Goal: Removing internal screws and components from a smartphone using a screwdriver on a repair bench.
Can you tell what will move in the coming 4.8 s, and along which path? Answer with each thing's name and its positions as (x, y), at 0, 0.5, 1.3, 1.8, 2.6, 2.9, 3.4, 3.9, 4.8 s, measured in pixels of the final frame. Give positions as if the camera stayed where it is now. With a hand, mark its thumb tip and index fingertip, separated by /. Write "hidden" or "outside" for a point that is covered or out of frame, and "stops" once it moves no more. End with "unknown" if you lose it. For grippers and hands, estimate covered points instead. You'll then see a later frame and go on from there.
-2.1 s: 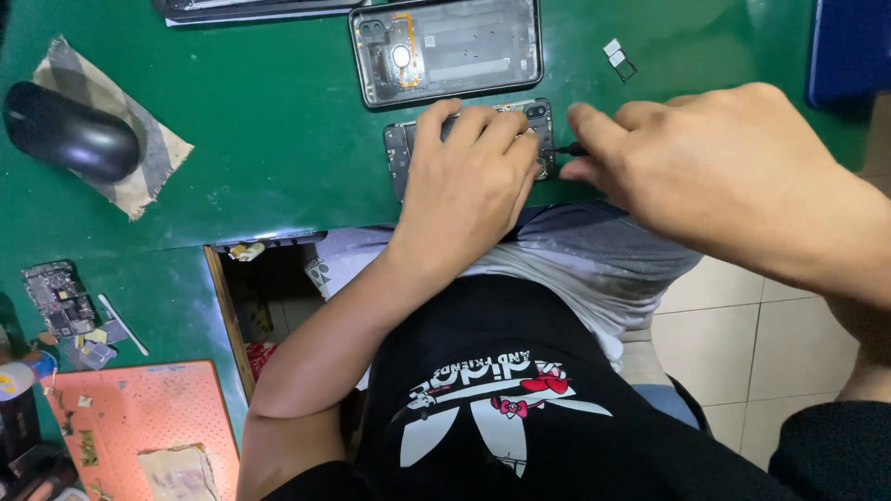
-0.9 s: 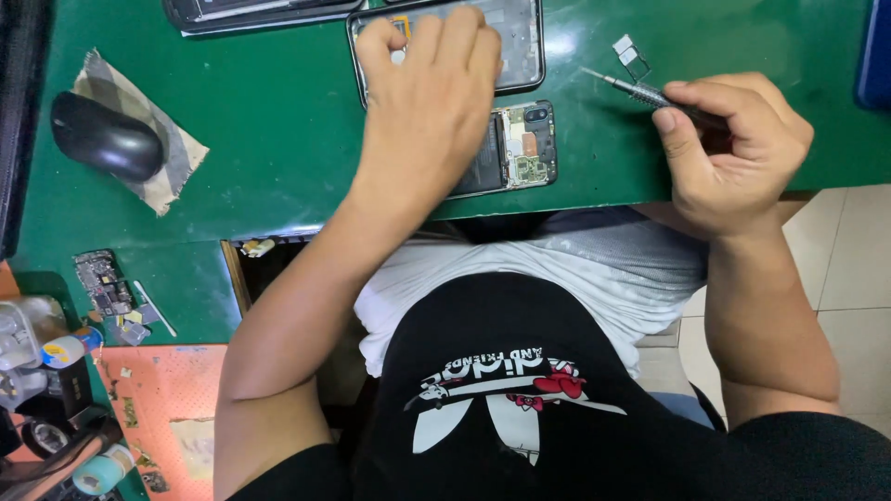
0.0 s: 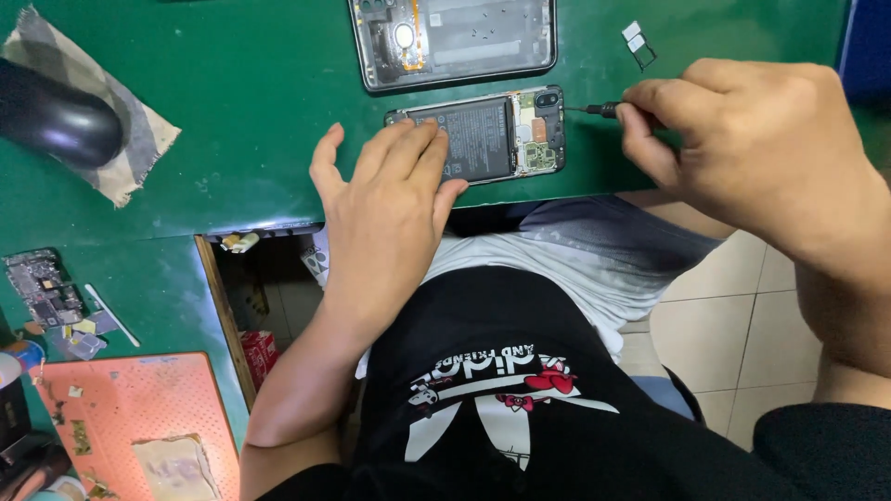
precision screwdriver with red cap: (638, 113) (604, 100) (607, 104) (593, 113) (707, 121) (693, 123) (699, 110) (698, 110) (693, 120)
left hand: (459, 185)/(442, 142) (460, 185)/(440, 137) (478, 195)/(441, 138) (517, 95)/(517, 113) (574, 98)/(560, 94) (583, 104)/(560, 91) (594, 82)/(567, 89) (582, 97)/(562, 101) (562, 36)/(543, 49)
right hand: (626, 104)/(641, 100) (579, 135)/(580, 21) (592, 133)/(620, 66) (665, 115)/(655, 121) (695, 123)/(694, 113) (678, 124)/(694, 111) (682, 111)/(703, 95) (681, 112)/(700, 99) (678, 124)/(693, 109)

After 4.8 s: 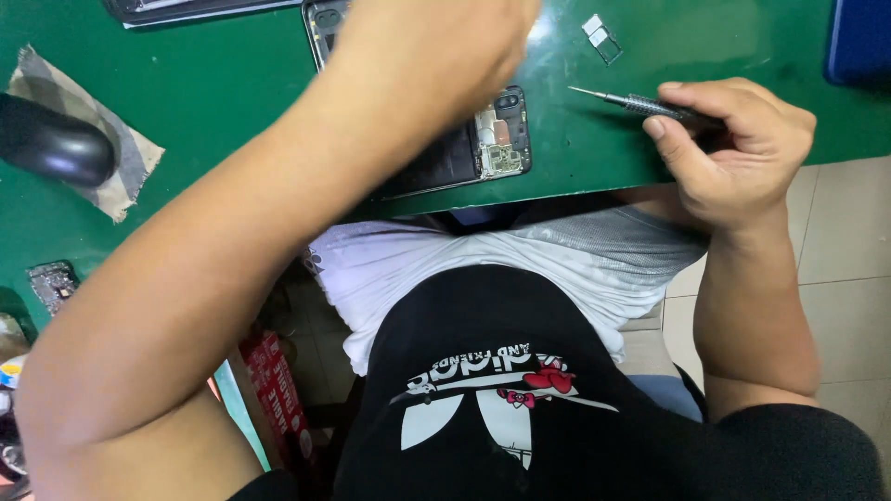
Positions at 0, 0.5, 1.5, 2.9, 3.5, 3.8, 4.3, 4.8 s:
precision screwdriver with red cap: (664, 110) (522, 172) hidden hidden (611, 78) (627, 71) stops
right hand: (649, 115)/(664, 98) (546, 181)/(540, 170) (515, 181)/(467, 134) (540, 163)/(498, 161) (617, 75)/(628, 66) (625, 73)/(638, 67) (621, 77)/(633, 71) (618, 75)/(634, 69)

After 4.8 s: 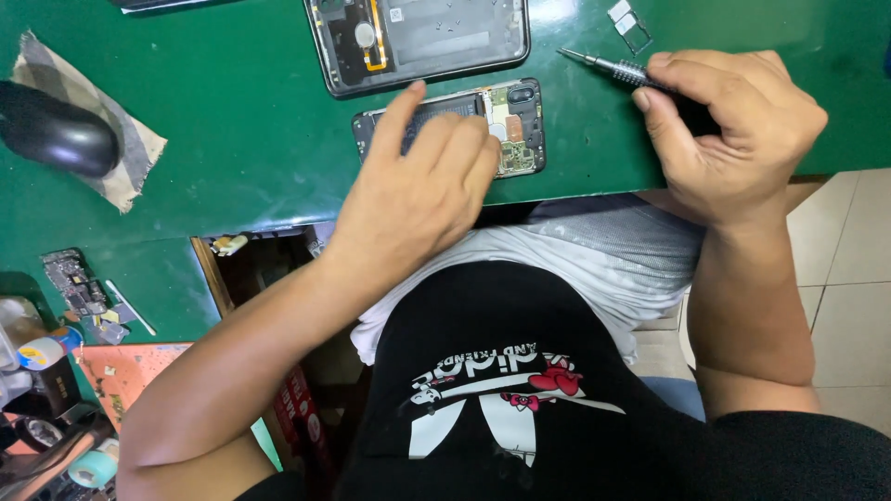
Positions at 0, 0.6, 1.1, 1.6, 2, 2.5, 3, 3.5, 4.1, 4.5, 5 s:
opened smartphone with exposed battery: (451, 136) (451, 136) (450, 137) (464, 157) (436, 127) (435, 131) (407, 123) (457, 129) (469, 140) (459, 142) (391, 153)
precision screwdriver with red cap: (646, 79) (644, 61) (658, 58) (647, 77) (603, 70) (624, 57) (704, 6) outside stops
thin silver metal bracket: (414, 137) (414, 137) (414, 137) (414, 137) (414, 137) (414, 137) (414, 137) (414, 137) (455, 126) (441, 133) (443, 32)
left hand: (486, 143)/(479, 140) (455, 145)/(429, 87) (454, 195)/(422, 102) (451, 200)/(430, 134) (420, 172)/(417, 126) (427, 167)/(420, 144) (404, 156)/(394, 133) (444, 167)/(434, 146) (455, 179)/(448, 145) (447, 176)/(437, 168) (383, 186)/(375, 162)
right hand: (640, 79)/(657, 73) (644, 57)/(651, 63) (666, 64)/(684, 44) (663, 97)/(683, 80) (490, 146)/(509, 136) (550, 109)/(591, 103) (708, 32)/(715, 18) (484, 107)/(507, 94) (490, 108)/(510, 106) (488, 126)/(510, 129) (478, 35)/(494, 24)

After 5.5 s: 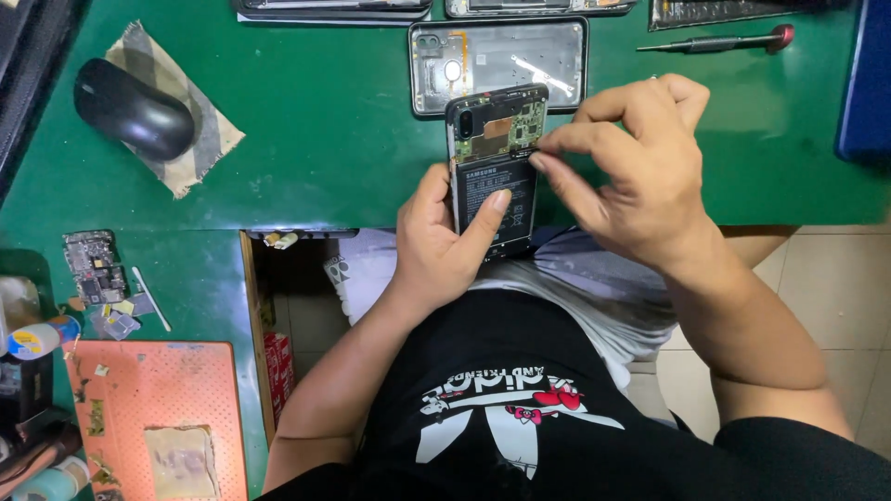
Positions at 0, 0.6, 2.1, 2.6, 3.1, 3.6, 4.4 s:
opened smartphone with exposed battery: (496, 171) (506, 178) (513, 174) (506, 172) (485, 182) (488, 159) (488, 159)
precision screwdriver with red cap: (720, 45) (720, 45) (720, 45) (720, 45) (718, 51) (671, 158) (616, 175)
left hand: (499, 196)/(482, 177) (509, 208)/(491, 196) (509, 205)/(504, 197) (495, 197)/(469, 117) (498, 230)/(498, 137) (497, 216)/(481, 149) (498, 198)/(491, 173)
right hand: (532, 151)/(548, 138) (529, 152)/(537, 153) (549, 173)/(559, 152) (652, 118)/(663, 102) (730, 66)/(752, 53) (685, 158)/(678, 145) (613, 178)/(630, 165)

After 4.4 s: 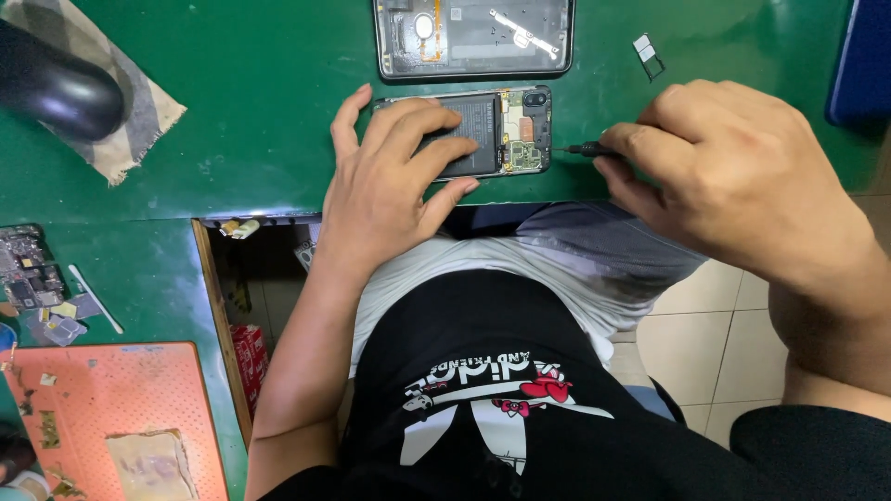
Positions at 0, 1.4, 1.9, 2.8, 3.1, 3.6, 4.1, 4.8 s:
precision screwdriver with red cap: (606, 149) (590, 153) (585, 154) (612, 162) (601, 159) (581, 168) (561, 170) (567, 168)
left hand: (477, 177)/(468, 150) (477, 180)/(469, 153) (498, 174)/(486, 147) (539, 186)/(550, 130) (510, 179)/(507, 122) (488, 178)/(482, 136) stops
right hand: (601, 152)/(620, 137) (598, 163)/(654, 163) (626, 160)/(646, 148) (652, 147)/(648, 173) (637, 139)/(650, 179) (610, 172)/(631, 185) (616, 160)/(565, 138) (584, 188)/(597, 153)

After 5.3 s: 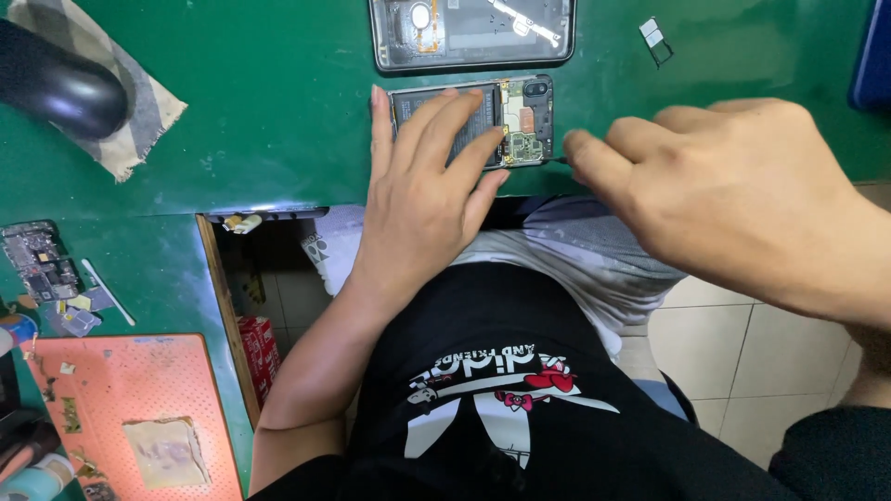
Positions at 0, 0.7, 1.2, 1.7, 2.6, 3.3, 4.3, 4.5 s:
precision screwdriver with red cap: (565, 160) (665, 100) (795, 20) (796, 41) (644, 140) (595, 149) (747, 10) outside
left hand: (507, 170)/(497, 139) (556, 136)/(545, 153) (573, 142)/(572, 111) (492, 0)/(496, 11) (553, 162)/(556, 120) (555, 161)/(534, 132) (460, 182)/(430, 91) (468, 186)/(433, 84)
right hand: (616, 166)/(598, 149) (677, 109)/(675, 100) (771, 10)/(778, 7) (764, 5)/(778, 1) (636, 144)/(625, 134) (622, 158)/(569, 131) (756, 12)/outside outside

